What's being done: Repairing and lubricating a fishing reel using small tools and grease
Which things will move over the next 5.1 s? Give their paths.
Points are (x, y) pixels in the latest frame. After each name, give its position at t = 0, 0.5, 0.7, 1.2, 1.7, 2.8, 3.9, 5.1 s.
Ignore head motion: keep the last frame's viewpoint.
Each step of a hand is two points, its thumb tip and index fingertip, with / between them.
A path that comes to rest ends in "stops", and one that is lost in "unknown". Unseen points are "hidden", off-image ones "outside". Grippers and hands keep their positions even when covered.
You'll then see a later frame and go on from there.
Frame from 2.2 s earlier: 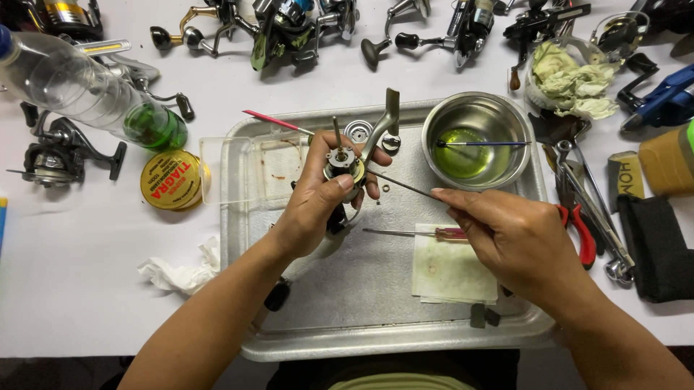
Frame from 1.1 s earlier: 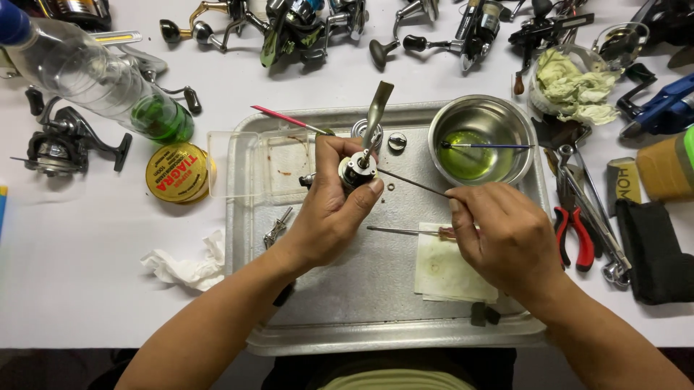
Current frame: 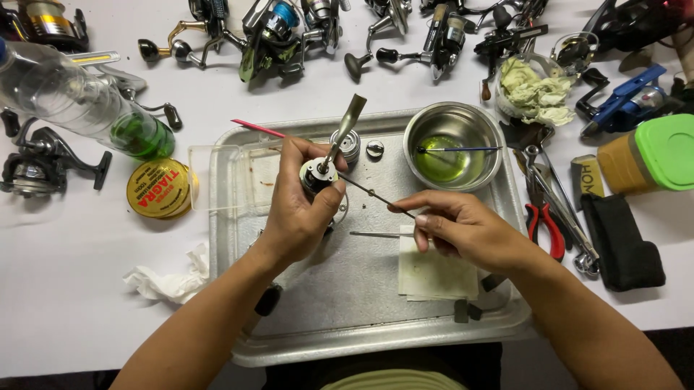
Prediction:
silver spinning reel body: (323, 171) (322, 169) (321, 166) (323, 164) (326, 165) (327, 166) (328, 167) (340, 169)
long thin screwdriver: (403, 211) (420, 200) (415, 198) (431, 190) (431, 186) (441, 183) stops
left hand: (343, 181)/(327, 157) (341, 182)/(325, 160) (338, 179)/(322, 157) (329, 172)/(320, 161) (332, 171)/(329, 164) (329, 174)/(330, 166) (328, 167)/(324, 161) (345, 176)/(340, 170)
right hand: (420, 218)/(394, 206) (428, 208)/(431, 210) (438, 204)/(422, 197) (452, 193)/(462, 197) (455, 194)/(477, 187) (465, 187)/(482, 180) (464, 180)/(488, 182) (449, 179)/(456, 181)

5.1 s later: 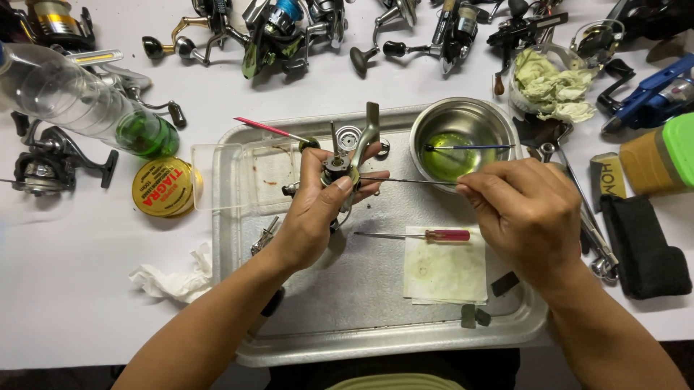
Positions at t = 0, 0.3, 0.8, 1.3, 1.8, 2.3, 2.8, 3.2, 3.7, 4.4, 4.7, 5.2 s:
silver spinning reel body: (343, 170) (342, 170) (349, 173) (353, 176) (352, 175) (341, 179) (333, 176) (331, 171) (314, 147) (309, 152) stops
long thin screwdriver: (445, 183) (446, 188) (445, 192) (443, 193) (445, 194) (455, 183) (445, 195) (437, 196) (436, 198) (425, 207) (424, 208) (420, 217)
left hand: (347, 178)/(343, 171) (346, 178)/(342, 171) (353, 184)/(351, 171) (359, 192)/(351, 175) (357, 187)/(356, 169) (326, 168)/(334, 168) (320, 167)/(329, 169) (319, 169)/(337, 157) (304, 151)/(310, 135) (326, 172)/(300, 144) (329, 175)/(300, 148) (325, 179)/(296, 148)
right hand: (457, 181)/(465, 183) (464, 184)/(469, 190) (449, 188)/(458, 191) (445, 189)/(446, 190) (462, 188)/(453, 196) (459, 190)/(462, 180) (457, 210)/(448, 194) (455, 214)/(443, 196) (454, 214)/(439, 201) (443, 217)/(427, 205) (444, 220)/(425, 209) (437, 226)/(418, 224)

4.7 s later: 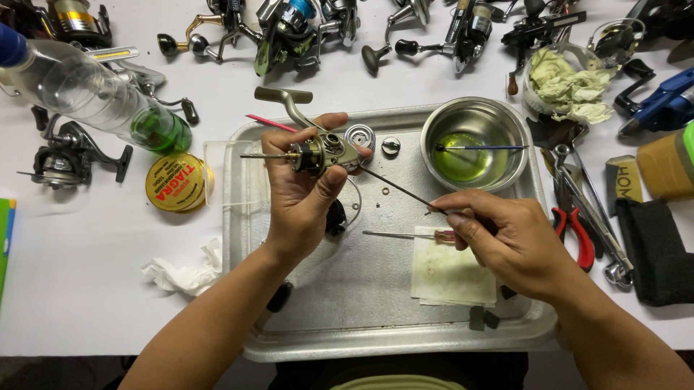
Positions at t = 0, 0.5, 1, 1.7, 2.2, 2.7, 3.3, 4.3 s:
silver spinning reel body: (321, 152) (318, 153) (314, 155) (313, 150) (311, 150) (307, 147) (319, 158) (306, 160)
long thin screwdriver: (434, 207) (430, 216) (429, 221) (428, 206) (430, 203) (429, 202) (437, 207) (425, 217)
left hand: (339, 172)/(311, 145) (335, 176)/(307, 145) (330, 180)/(303, 146) (337, 167)/(299, 143) (343, 167)/(300, 146) (337, 160)/(300, 142) (352, 178)/(306, 157) (340, 175)/(285, 164)
right hand: (454, 220)/(435, 209) (446, 225)/(427, 224) (449, 234)/(428, 235) (447, 221)/(431, 205) (451, 217)/(436, 201) (453, 218)/(439, 200) (453, 218)/(442, 205) (449, 238)/(431, 216)

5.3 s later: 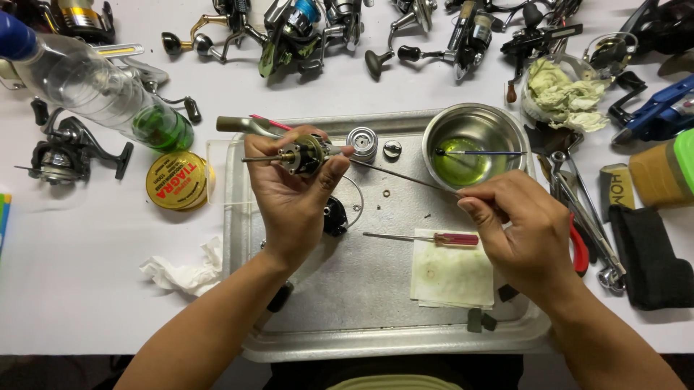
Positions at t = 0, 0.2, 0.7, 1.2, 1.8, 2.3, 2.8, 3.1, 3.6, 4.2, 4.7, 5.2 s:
silver spinning reel body: (307, 153) (310, 154) (313, 154) (311, 153) (300, 151) (262, 134) (223, 126) (220, 126) (211, 127) (253, 131) (240, 139) (179, 160)
long thin screwdriver: (441, 188) (445, 186) (446, 189) (445, 186) (437, 185) (403, 164) (360, 144) (350, 144) (348, 148) (360, 114) (345, 123) (312, 114)
left hand: (341, 164)/(288, 152) (343, 164)/(290, 153) (346, 166)/(294, 152) (345, 164)/(295, 148) (338, 159)/(283, 151) (300, 137)/(251, 134) (255, 117)/(219, 131) (249, 116)/(217, 131) (234, 116)/(209, 131) (261, 151)/(249, 116) (245, 165)/(229, 131) (187, 177)/(165, 141)
right hand: (463, 199)/(464, 196) (461, 199)/(478, 199) (456, 203)/(490, 200) (457, 203)/(488, 192) (460, 193)/(455, 185) (416, 164)/(417, 165) (365, 154)/(379, 145) (355, 149)/(364, 142) (359, 152)/(364, 147) (313, 142)/(309, 117) (295, 165)/(290, 125) (282, 162)/(283, 125)

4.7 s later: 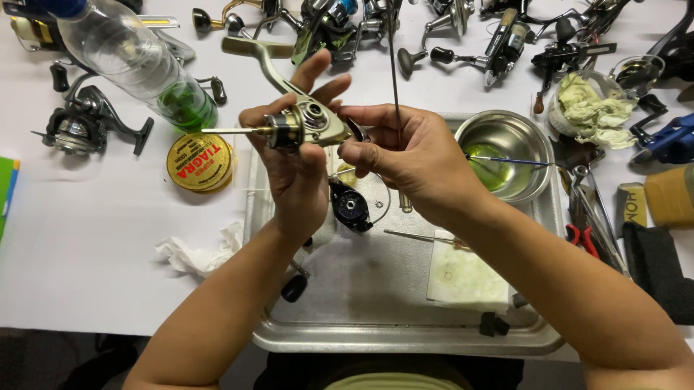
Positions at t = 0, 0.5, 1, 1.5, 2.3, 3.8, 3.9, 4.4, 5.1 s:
silver spinning reel body: (306, 121) (242, 137) (287, 132) (332, 137) (345, 153) (350, 165) (350, 165) stops
long thin screwdriver: (398, 117) (353, 106) (448, 81) (481, 200) (453, 223) (448, 245) stops
small chrome reel rear cap: (357, 131) (328, 127) hidden hidden hidden hidden hidden hidden hidden
left hand: (309, 148)/(295, 112) (251, 156)/(227, 117) (282, 153)/(286, 121) (321, 148)/(332, 126) (347, 174)/(354, 140) (347, 189)/(362, 150) (349, 190)/(363, 152) (354, 190)/(365, 152) (360, 192)/(369, 156)
right hand: (346, 154)/(337, 114) (320, 151)/(321, 114) (437, 95)/(407, 108) (520, 232)/(494, 203) (491, 241)/(461, 218) (470, 255)/(446, 260) stops

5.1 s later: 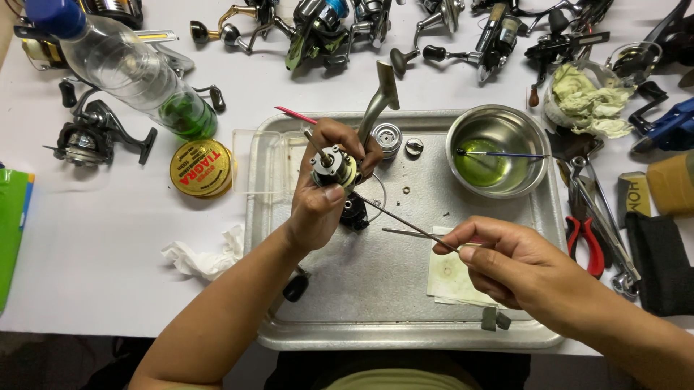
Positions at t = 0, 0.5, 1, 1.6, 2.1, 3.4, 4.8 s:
silver spinning reel body: (337, 168) (327, 168) (325, 153) (343, 144) (358, 141) (380, 146) (352, 132)
long thin screwdriver: (441, 242) (439, 229) (449, 205) (467, 179) (478, 180) (481, 186) (484, 207)
left hand: (342, 192)/(351, 156) (339, 193)/(341, 159) (337, 178)/(338, 145) (356, 175)/(349, 138) (370, 162)/(366, 137) (390, 167)/(384, 144) (343, 140)/(357, 125)
right hand: (461, 250)/(438, 256) (454, 238)/(434, 241) (477, 204)/(494, 218) (487, 181)/(494, 175) (493, 186)/(520, 177) (495, 176)/(500, 179) (477, 212)/(480, 213)

